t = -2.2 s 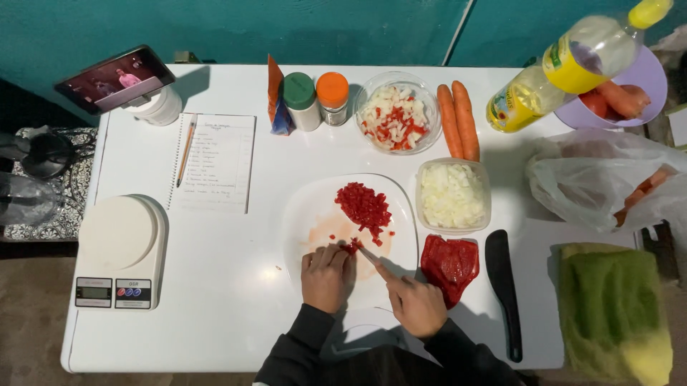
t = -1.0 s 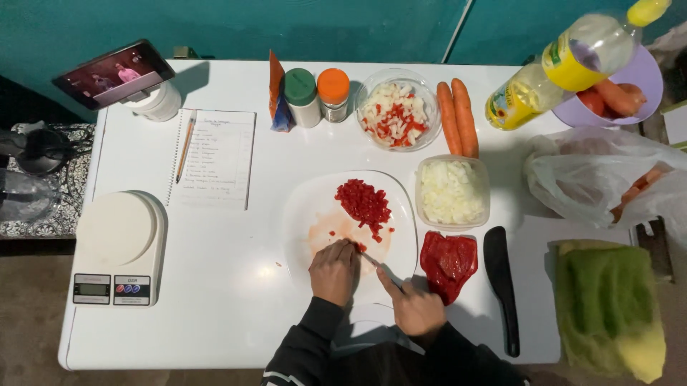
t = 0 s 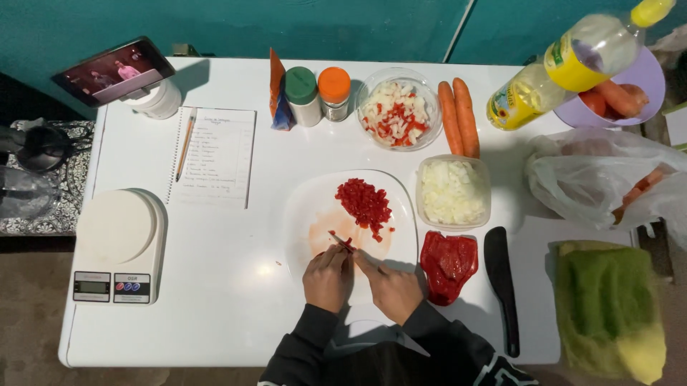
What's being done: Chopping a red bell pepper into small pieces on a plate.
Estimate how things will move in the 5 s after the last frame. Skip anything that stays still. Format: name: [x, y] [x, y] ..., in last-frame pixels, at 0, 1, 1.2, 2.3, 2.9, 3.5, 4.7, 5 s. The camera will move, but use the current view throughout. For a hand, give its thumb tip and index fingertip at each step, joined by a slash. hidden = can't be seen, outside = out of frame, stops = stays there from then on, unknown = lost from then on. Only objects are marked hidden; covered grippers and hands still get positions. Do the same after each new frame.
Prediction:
small kitchen knife: [353, 252] [363, 262] [350, 252] [361, 235] [394, 240] [357, 244] [359, 249] [351, 242]
bunch of red bell pepper strips: [347, 248] [341, 252] [341, 253] [345, 259] [341, 237] [336, 235] [340, 243] [340, 240]
left hand: [349, 257]/[344, 253] [347, 261]/[342, 256] [347, 262]/[342, 257] [347, 264]/[342, 255] [341, 240]/[340, 234] [338, 242]/[334, 241] [344, 246]/[337, 238] [343, 246]/[338, 242]
right hand: [376, 279]/[358, 250] [390, 295]/[369, 266] [373, 280]/[355, 252] [388, 259]/[366, 234] [420, 263]/[401, 237] [378, 269]/[362, 242] [383, 279]/[367, 252] [370, 267]/[355, 242]

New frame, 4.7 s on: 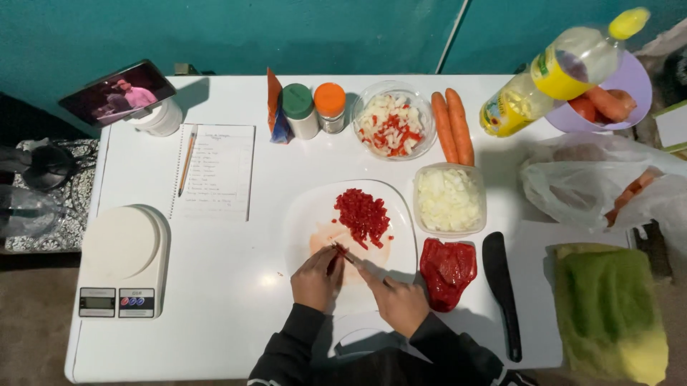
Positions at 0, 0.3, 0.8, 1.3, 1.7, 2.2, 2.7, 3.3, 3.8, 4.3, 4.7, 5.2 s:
small kitchen knife: [355, 261] [346, 253] [347, 255] [343, 256] [354, 258] [359, 255] [367, 249] [368, 250] [368, 250] [370, 252] [370, 251] [365, 254]
left hand: [340, 258]/[333, 250] [339, 258]/[334, 254] [339, 257]/[335, 253] [342, 262]/[336, 255] [339, 265]/[332, 250] [338, 260]/[333, 249] [346, 252]/[344, 237] [347, 253]/[345, 238] [346, 253]/[345, 239] [346, 254]/[345, 238] [352, 254]/[346, 236] [346, 248]/[342, 242]
right hand: [380, 290]/[363, 264] [367, 278]/[351, 254] [370, 281]/[353, 254] [364, 285]/[348, 258] [374, 287]/[358, 259] [381, 284]/[365, 255] [389, 275]/[375, 247] [388, 278]/[375, 249] [388, 277]/[375, 250] [388, 279]/[375, 250] [386, 275]/[375, 248] [384, 281]/[370, 255]

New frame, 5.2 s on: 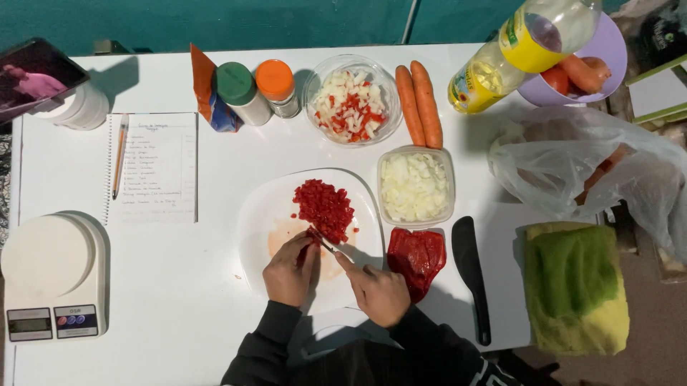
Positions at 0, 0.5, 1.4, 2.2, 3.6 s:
small kitchen knife: [334, 250] [321, 240] [335, 252] [319, 243] [323, 253]
left hand: [312, 244]/[308, 238] [314, 245]/[311, 241] [315, 246]/[312, 240] [314, 249]/[310, 245] [311, 257]/[309, 252]
right hand: [354, 277]/[339, 251] [344, 267]/[327, 240] [361, 279]/[342, 252] [344, 271]/[324, 243] [348, 281]/[331, 255]

